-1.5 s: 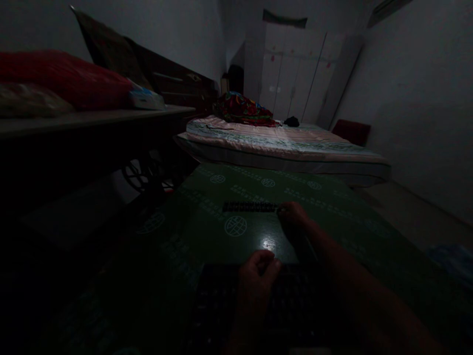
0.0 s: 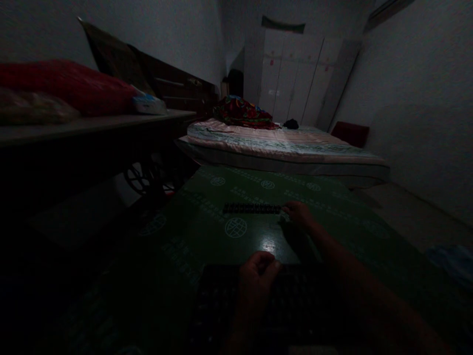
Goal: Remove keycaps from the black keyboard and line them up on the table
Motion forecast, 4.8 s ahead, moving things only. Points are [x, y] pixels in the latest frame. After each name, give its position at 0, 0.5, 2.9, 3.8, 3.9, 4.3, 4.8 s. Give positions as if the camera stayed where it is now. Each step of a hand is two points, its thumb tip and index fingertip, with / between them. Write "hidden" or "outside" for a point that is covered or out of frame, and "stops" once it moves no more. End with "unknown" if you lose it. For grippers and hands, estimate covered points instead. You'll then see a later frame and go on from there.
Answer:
left hand: [278, 264]/[274, 261] [278, 269]/[277, 266] [300, 285]/[297, 285] [299, 287]/[298, 291] [298, 286]/[298, 287] [294, 281]/[297, 277] [296, 276]/[301, 272]
right hand: [283, 208]/[283, 210] [334, 229]/[323, 231] [300, 296]/[294, 283] unknown

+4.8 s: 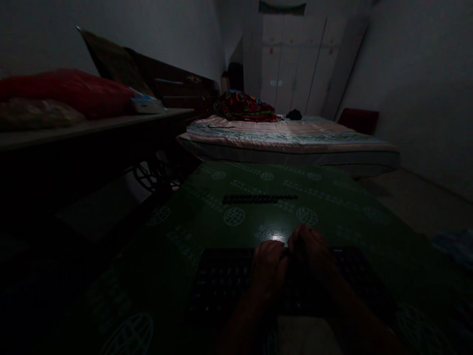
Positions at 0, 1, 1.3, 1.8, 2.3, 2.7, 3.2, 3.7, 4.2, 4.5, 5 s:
black keycap: hidden [287, 252] [286, 252] [277, 250] [267, 244] [269, 239] [280, 204] stops
left hand: [287, 258]/[293, 255] [287, 258]/[293, 260] [285, 255]/[289, 257] [276, 247]/[272, 246] [266, 245]/[262, 245] [267, 242]/[264, 239] [273, 245]/[271, 241] [277, 249]/[275, 244] [282, 255]/[280, 250] [285, 258]/[283, 253] [284, 259]/[284, 255]
right hand: [302, 227]/[297, 242] [307, 225]/[299, 238] [307, 226]/[300, 238] [313, 224]/[303, 245] [272, 249]/[269, 247] [272, 244]/[269, 240] [284, 206]/[282, 204] [282, 204]/[280, 202] stops

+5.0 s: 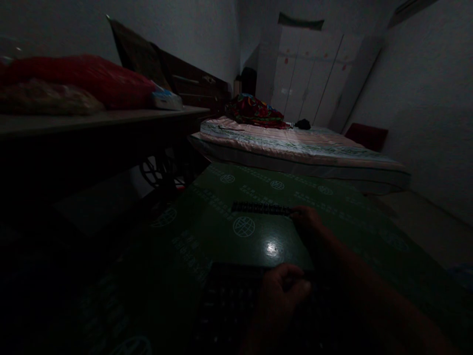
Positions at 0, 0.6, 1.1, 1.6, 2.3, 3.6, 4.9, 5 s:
wire keycap puller: hidden hidden hidden [324, 272] [318, 275] hidden [325, 251] [326, 250]
left hand: [307, 284]/[305, 279] [304, 275]/[299, 270] [301, 271]/[296, 264] [305, 284]/[306, 276] [305, 282]/[307, 277] [310, 281]/[313, 273] [305, 284]/[313, 279] [305, 286]/[314, 279]
right hand: [293, 216]/[290, 211] [306, 201]/[304, 211] [352, 228]/[338, 236] [328, 272]/[328, 278] [323, 277]/[320, 283] [314, 268]/[313, 274] [312, 252]/[316, 270] [316, 246]/[317, 269]

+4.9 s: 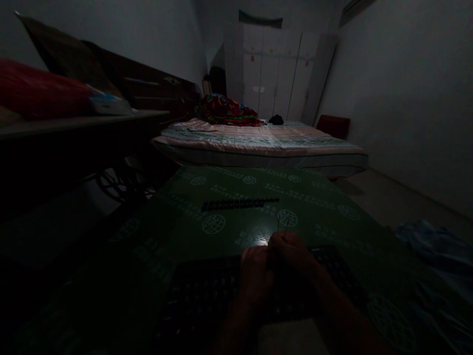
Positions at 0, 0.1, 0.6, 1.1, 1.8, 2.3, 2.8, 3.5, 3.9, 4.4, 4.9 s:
black keycap: hidden hidden hidden hidden hidden [275, 254] [263, 249] [254, 245] [262, 215] [266, 207] [266, 206]
left hand: [267, 269]/[275, 262] [268, 270]/[276, 263] [269, 270]/[276, 259] [273, 262]/[279, 258] [276, 264]/[280, 258] [273, 264]/[278, 256] [261, 250]/[255, 247] [253, 249]/[250, 250] [248, 244]/[248, 241] [259, 250]/[262, 252] [260, 251]/[264, 254]
right hand: [269, 238]/[274, 253] [272, 232]/[275, 252] [274, 228]/[276, 250] [282, 223]/[278, 244] [288, 218]/[282, 239] [293, 215]/[283, 234] [267, 236]/[265, 242] [256, 255]/[252, 251] [264, 220]/[261, 220] [269, 210]/[267, 210] unknown

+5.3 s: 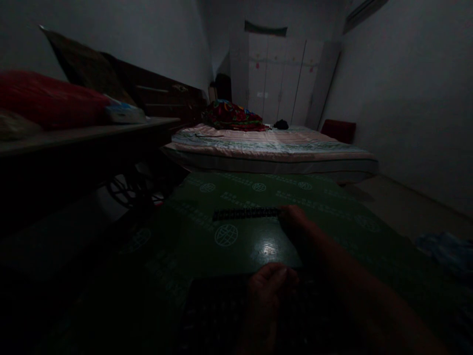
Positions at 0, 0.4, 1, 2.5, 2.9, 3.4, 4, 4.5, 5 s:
left hand: [285, 271]/[288, 272] [287, 270]/[288, 272] [286, 268]/[287, 271] [300, 285]/[303, 280] [299, 285]/[304, 281] [306, 302]/[314, 287] [309, 304]/[316, 295] stops

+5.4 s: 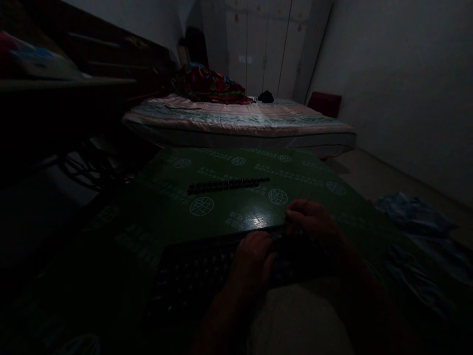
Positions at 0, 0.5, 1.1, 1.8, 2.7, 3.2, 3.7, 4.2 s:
wire keycap puller: [287, 222] [280, 216] [273, 209] [283, 208] [277, 215] [280, 214] [282, 214] [284, 214]
left hand: [272, 256]/[278, 246] [266, 237]/[267, 232] [270, 239]/[271, 245] [265, 241]/[268, 243] [256, 237]/[254, 234] [262, 239]/[259, 237] [265, 240]/[264, 238] [266, 240]/[264, 238]
right hand: [285, 213]/[286, 219] [285, 209]/[281, 210] [271, 218]/[264, 212] [289, 198]/[288, 191] [281, 215]/[282, 210] [285, 213]/[284, 209] [287, 212]/[286, 210] [289, 210]/[289, 210]

